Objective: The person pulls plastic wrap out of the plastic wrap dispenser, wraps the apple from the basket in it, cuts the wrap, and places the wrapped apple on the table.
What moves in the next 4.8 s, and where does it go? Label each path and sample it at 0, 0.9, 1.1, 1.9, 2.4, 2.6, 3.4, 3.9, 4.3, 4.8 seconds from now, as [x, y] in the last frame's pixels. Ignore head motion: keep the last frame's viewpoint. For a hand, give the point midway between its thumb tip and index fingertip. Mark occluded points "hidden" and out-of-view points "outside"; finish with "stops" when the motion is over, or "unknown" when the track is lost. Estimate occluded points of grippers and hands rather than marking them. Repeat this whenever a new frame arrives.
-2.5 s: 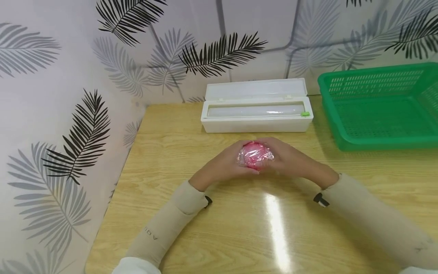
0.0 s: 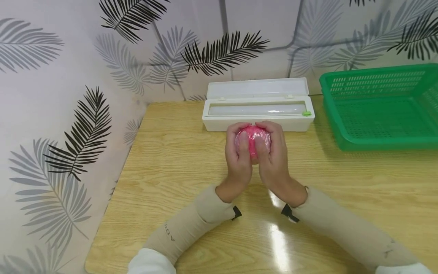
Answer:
red apple in plastic wrap: [253, 144] [260, 141] [260, 144] [259, 141] [260, 143] [261, 143] [265, 138] [264, 139] [259, 137] [264, 143]
left hand: [247, 130] [263, 137] [261, 138] [252, 126] [252, 127] [252, 128] [260, 134] [259, 132] [253, 122] [254, 126]
right hand: [255, 130] [265, 122] [263, 124] [257, 124] [258, 136] [260, 137] [265, 124] [264, 123] [256, 126] [260, 133]

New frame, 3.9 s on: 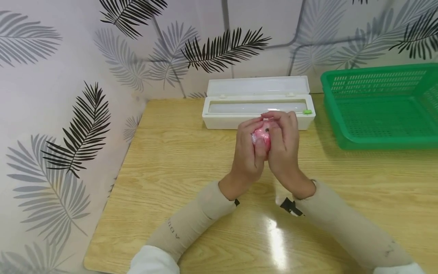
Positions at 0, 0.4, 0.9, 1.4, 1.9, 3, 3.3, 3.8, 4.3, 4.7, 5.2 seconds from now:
left hand: [260, 130] [255, 120] [256, 124] [263, 120] [266, 140] [253, 123] [254, 124] [259, 123] [262, 130] [254, 120] [252, 125]
right hand: [266, 121] [258, 124] [261, 131] [272, 125] [271, 125] [261, 135] [264, 133] [269, 122] [269, 122] [257, 124] [258, 135]

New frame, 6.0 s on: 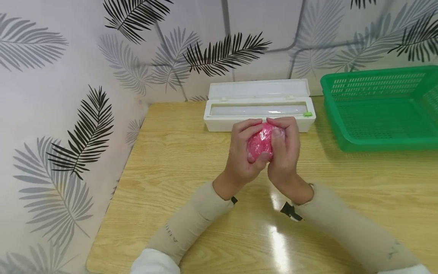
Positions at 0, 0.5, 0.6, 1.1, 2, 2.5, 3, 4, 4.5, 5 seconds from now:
left hand: [263, 138] [258, 131] [257, 129] [259, 126] [267, 137] [264, 136] [257, 124] [267, 127] [266, 125] [259, 121]
right hand: [269, 127] [265, 123] [265, 125] [265, 138] [271, 127] [273, 130] [261, 135] [275, 126] [271, 123] [262, 135]

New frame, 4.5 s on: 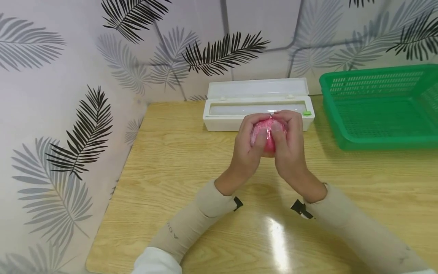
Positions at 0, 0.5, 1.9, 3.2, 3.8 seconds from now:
left hand: [265, 125] [258, 120] [266, 135] [250, 142] unknown
right hand: [270, 123] [261, 135] [269, 120] [267, 141] unknown

